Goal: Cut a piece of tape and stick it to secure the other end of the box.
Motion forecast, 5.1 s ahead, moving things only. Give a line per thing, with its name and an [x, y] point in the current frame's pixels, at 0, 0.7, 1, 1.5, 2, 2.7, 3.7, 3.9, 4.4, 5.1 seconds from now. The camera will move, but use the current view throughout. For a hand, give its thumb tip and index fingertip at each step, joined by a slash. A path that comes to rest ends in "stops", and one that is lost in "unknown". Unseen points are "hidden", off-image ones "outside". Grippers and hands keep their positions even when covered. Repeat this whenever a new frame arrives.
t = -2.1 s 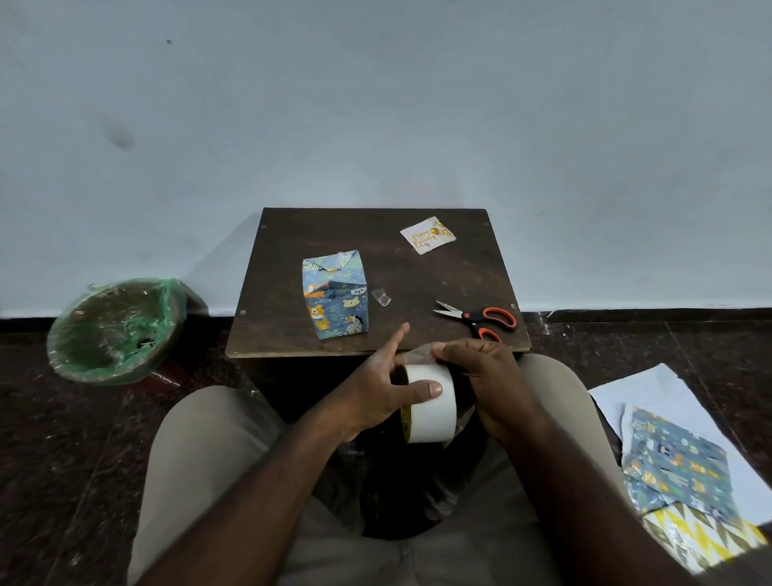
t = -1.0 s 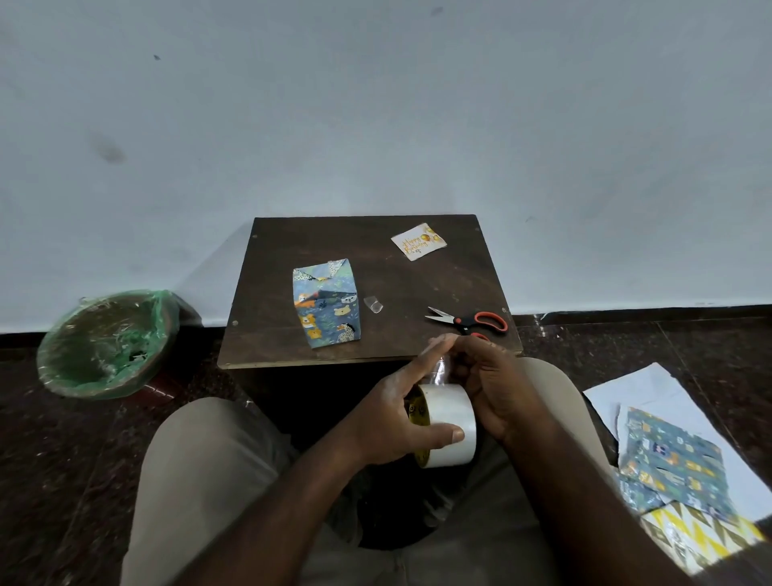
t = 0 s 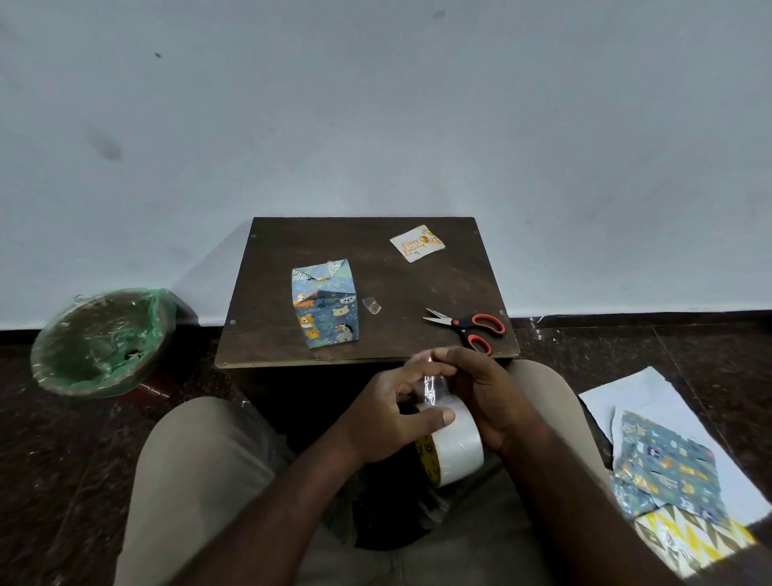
roll of clear tape with yellow core: [450, 443] [425, 421] [420, 415] [410, 423] [396, 418] [393, 419] [405, 439] [406, 450] [408, 458] [405, 463]
red and black scissors: [467, 326] [467, 326] [467, 326] [467, 326] [463, 327] [449, 336] [462, 375] [461, 380] [453, 387] [447, 391]
left hand: [453, 409]/[456, 368] [423, 368]/[427, 341] [419, 368]/[421, 342] [411, 376]/[410, 344] [402, 376]/[406, 340] [400, 378]/[402, 340] [409, 395]/[417, 366] [412, 401]/[423, 372] [412, 406]/[425, 377] [413, 407]/[428, 379]
right hand: [437, 355]/[415, 361] [410, 391]/[397, 370] [405, 401]/[394, 370] [420, 371]/[415, 358] [477, 337]/[476, 325] [465, 345]/[444, 334] [465, 385]/[447, 368] [464, 387]/[444, 372] [464, 396]/[441, 381] [461, 396]/[438, 387]

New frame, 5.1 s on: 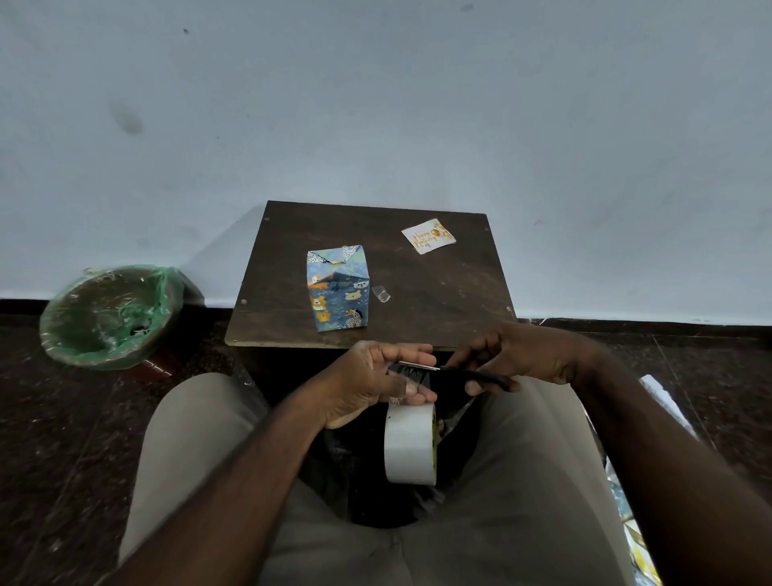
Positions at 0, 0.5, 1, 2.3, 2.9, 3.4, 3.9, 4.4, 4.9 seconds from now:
roll of clear tape with yellow core: [410, 445] [409, 449] [412, 449] [406, 431] [401, 413] [422, 375] [441, 346] [446, 313] [445, 308]
red and black scissors: [460, 373] [458, 381] [450, 383] [473, 323] [467, 315] [494, 331] stops
cut strip of clear tape: hidden hidden hidden [394, 323] [380, 313] [369, 327] [378, 330] [387, 333] [398, 336]
left hand: [421, 391]/[437, 366] [423, 396]/[436, 371] [423, 399]/[435, 373] [421, 404]/[421, 322] [412, 379]/[401, 306] [421, 353]/[405, 323] [414, 336]/[408, 336] [381, 317]/[392, 329] [356, 298]/[421, 331]
right hand: [468, 384]/[445, 374] [467, 393]/[446, 380] [457, 397]/[439, 384] [481, 337]/[483, 332] [448, 326]/[458, 320] [423, 389]/[418, 319] [439, 332]/[439, 291] [425, 336]/[419, 283] [404, 335]/[403, 335]

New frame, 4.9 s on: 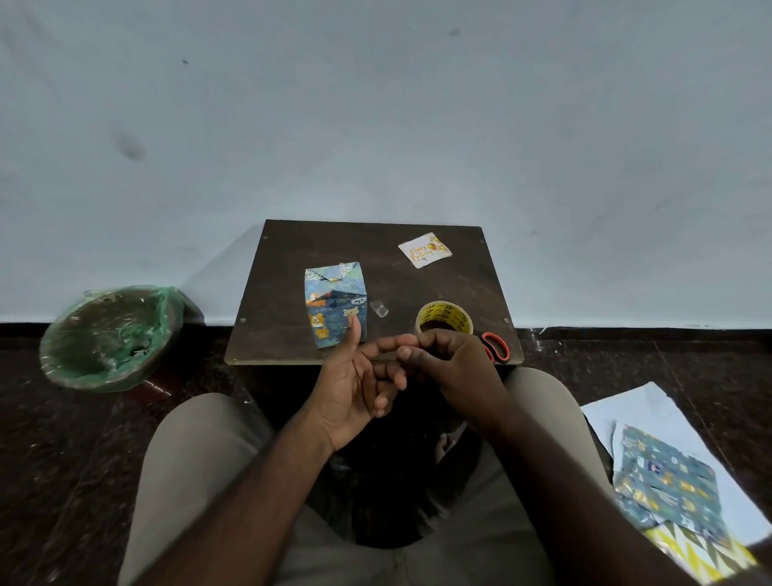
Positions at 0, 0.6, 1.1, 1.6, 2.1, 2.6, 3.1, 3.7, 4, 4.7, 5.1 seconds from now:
cut strip of clear tape: [396, 352] [395, 355] [396, 359] [402, 354] [413, 337] [401, 356] [400, 352] [404, 342] [413, 337] [402, 351] [396, 355]
left hand: [353, 315]/[418, 346] [333, 310]/[408, 348] [335, 312]/[414, 362] [339, 311]/[415, 355] [377, 314]/[384, 333] [391, 346]/[398, 349] [388, 347]/[394, 339] [401, 367]/[396, 328] [388, 363]/[383, 328] [368, 353]/[363, 341] [370, 349]/[368, 349]
right hand: [402, 351]/[401, 350] [425, 325]/[414, 334] [401, 353]/[385, 358] [417, 347]/[408, 352] [433, 343]/[426, 351] [414, 355]/[410, 359] [410, 342]/[421, 309] [415, 349]/[410, 339] [426, 339]/[421, 329] [417, 350]/[412, 342] [411, 353]/[406, 345]

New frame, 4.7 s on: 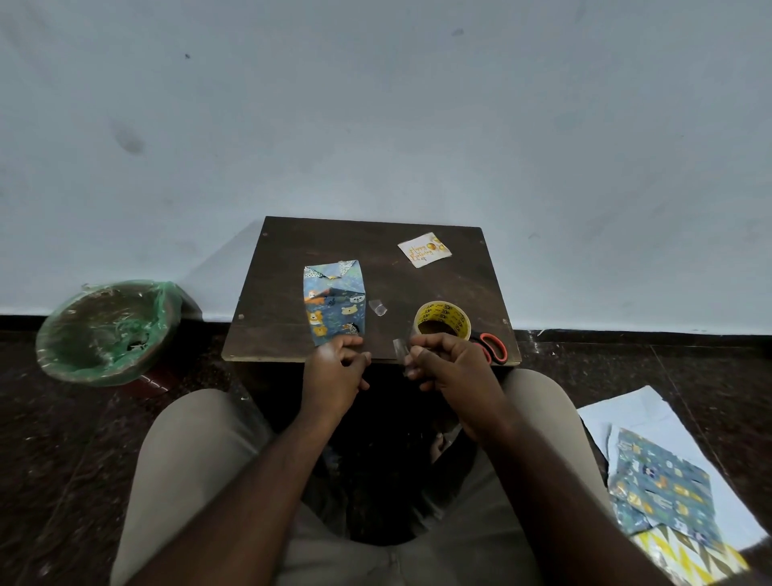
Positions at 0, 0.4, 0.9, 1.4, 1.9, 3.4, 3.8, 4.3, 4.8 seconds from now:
cut strip of clear tape: [401, 350] [394, 354] [391, 359] [394, 358] [404, 358] [412, 364] stops
left hand: [366, 351]/[361, 339] [369, 348]/[366, 347] [371, 346]/[364, 351] [378, 354]/[369, 352] [377, 343]/[373, 346] [390, 331]/[384, 336] [385, 335]/[385, 342] [394, 355]/[384, 324] [394, 370]/[373, 329]
right hand: [415, 349]/[410, 342] [409, 352]/[404, 345] [405, 358]/[401, 350] [407, 358]/[402, 350] [419, 358]/[413, 351] [426, 362]/[419, 357] stops

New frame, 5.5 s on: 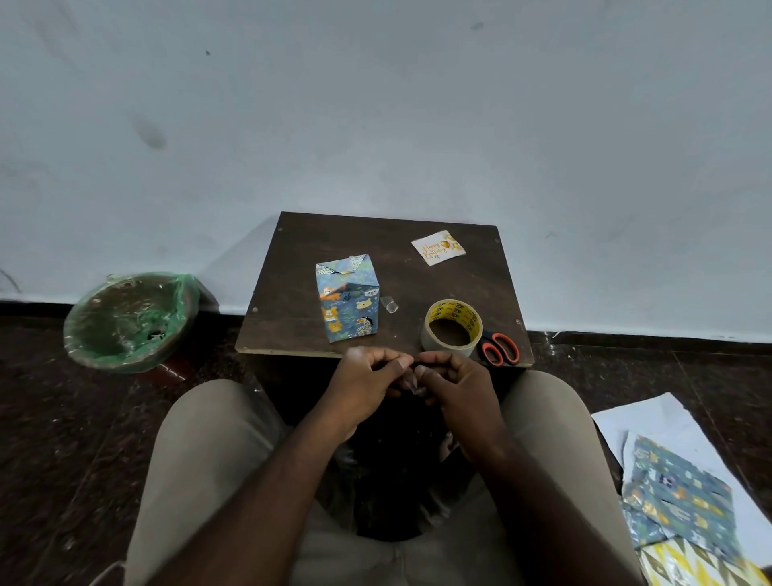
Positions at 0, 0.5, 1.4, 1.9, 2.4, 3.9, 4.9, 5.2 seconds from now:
cut strip of clear tape: [410, 372] [405, 373] [397, 356] [400, 359] [406, 364] [390, 356] [389, 331] [390, 289]
left hand: [407, 359]/[414, 362] [398, 363]/[400, 347] [386, 341]/[394, 337] [383, 340]/[393, 336] [393, 349]/[398, 340] [386, 345]/[389, 339] [370, 315]/[357, 280] [355, 291]/[353, 281]
right hand: [418, 370]/[417, 359] [412, 380]/[419, 351] [406, 358]/[401, 367] [412, 343]/[405, 341] [409, 344]/[401, 351] [395, 352]/[390, 359] [398, 338]/[393, 333] [393, 314]/[392, 304]

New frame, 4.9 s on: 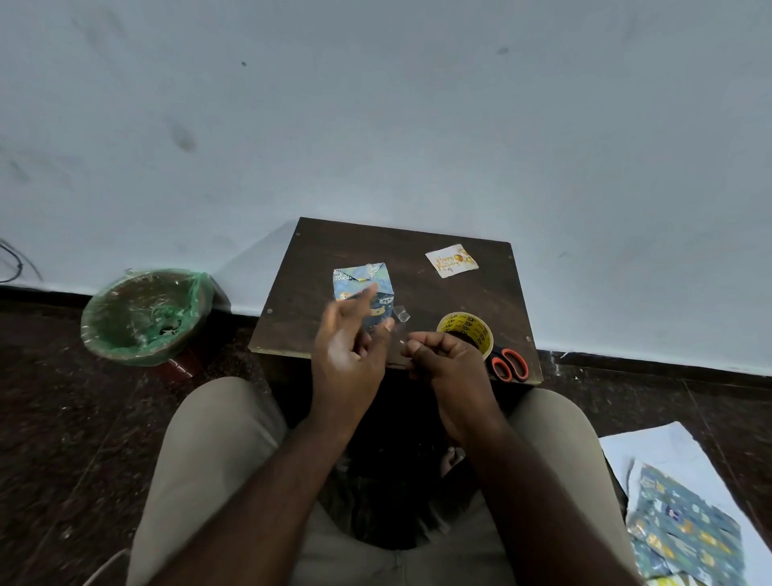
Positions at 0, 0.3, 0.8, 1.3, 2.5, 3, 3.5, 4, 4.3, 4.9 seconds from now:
cut strip of clear tape: [402, 340] [405, 298] [402, 244] [391, 233] [357, 280] stops
left hand: [385, 322]/[375, 287] [371, 298]/[369, 288] [363, 285]/[358, 289] [353, 282]/[358, 291] [357, 288]/[354, 289] [352, 278]/[354, 288] [344, 278]/[353, 287] [343, 278]/[348, 282] [345, 281]/[351, 286] [344, 286]/[353, 291]
right hand: [410, 347]/[405, 341] [407, 322]/[406, 312] [380, 295]/[416, 247] [370, 292]/[405, 235] [363, 275]/[366, 283] [362, 280]/[366, 288] [362, 279]/[365, 287] [367, 277]/[356, 269] [373, 278]/[368, 275] [362, 277]/[365, 281]

